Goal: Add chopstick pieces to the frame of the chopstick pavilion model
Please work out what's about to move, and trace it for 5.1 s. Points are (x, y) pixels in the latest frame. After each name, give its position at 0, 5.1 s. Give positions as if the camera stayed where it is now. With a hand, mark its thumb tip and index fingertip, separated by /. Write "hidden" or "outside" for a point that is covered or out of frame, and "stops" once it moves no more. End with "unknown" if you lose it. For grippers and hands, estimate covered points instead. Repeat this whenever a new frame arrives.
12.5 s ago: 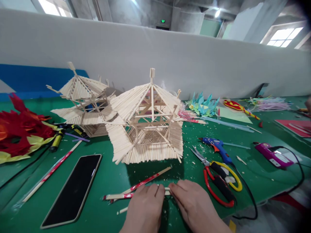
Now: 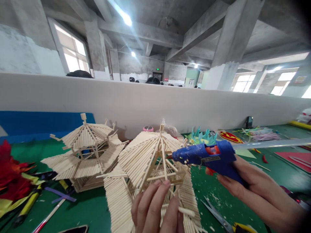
blue hot glue gun: (214, 157) (228, 193)
right hand: (223, 184)/(214, 155) outside/(219, 224)

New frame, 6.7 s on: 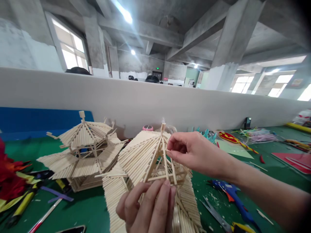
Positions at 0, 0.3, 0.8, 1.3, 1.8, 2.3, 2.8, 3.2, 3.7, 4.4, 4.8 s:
bare wooden chopstick piece: (173, 168) (171, 168) (170, 166) (168, 164) (166, 164) (167, 162) stops
left hand: (166, 187)/(166, 182) (167, 188)/(170, 186) (167, 191)/(173, 187) (165, 190)/(171, 187) (166, 191)/(172, 188) (166, 190)/(171, 187) (164, 186)/(165, 182) stops
right hand: (172, 154)/(171, 157) (170, 154)/(170, 159) (173, 157)/(173, 163) (174, 159)/(173, 164) (173, 160)/(169, 165) (172, 146)/(170, 155) (182, 128)/(174, 142) (175, 133)/(170, 150) (174, 134)/(168, 150) (174, 136)/(166, 144) (173, 139)/(165, 147)

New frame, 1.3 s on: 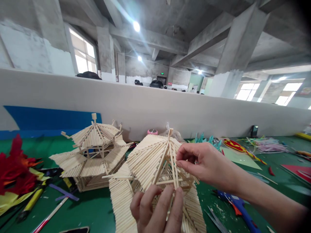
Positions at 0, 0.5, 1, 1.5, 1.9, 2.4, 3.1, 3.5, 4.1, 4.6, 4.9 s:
left hand: (174, 194)/(179, 192) (175, 195)/(180, 193) (174, 194)/(179, 191) (171, 190)/(173, 186) (169, 190)/(173, 186) (169, 188)/(174, 188) (172, 186)/(175, 188) (171, 187)/(174, 187) (172, 189)/(174, 185) (172, 186)/(177, 187) (170, 188)/(175, 187)
right hand: (182, 163)/(181, 169) (181, 164)/(177, 169) (180, 151)/(178, 159) (192, 134)/(183, 147) (184, 138)/(178, 155) (183, 139)/(176, 154) (184, 141)/(174, 149) (182, 143)/(173, 151) (183, 144)/(172, 149) stops

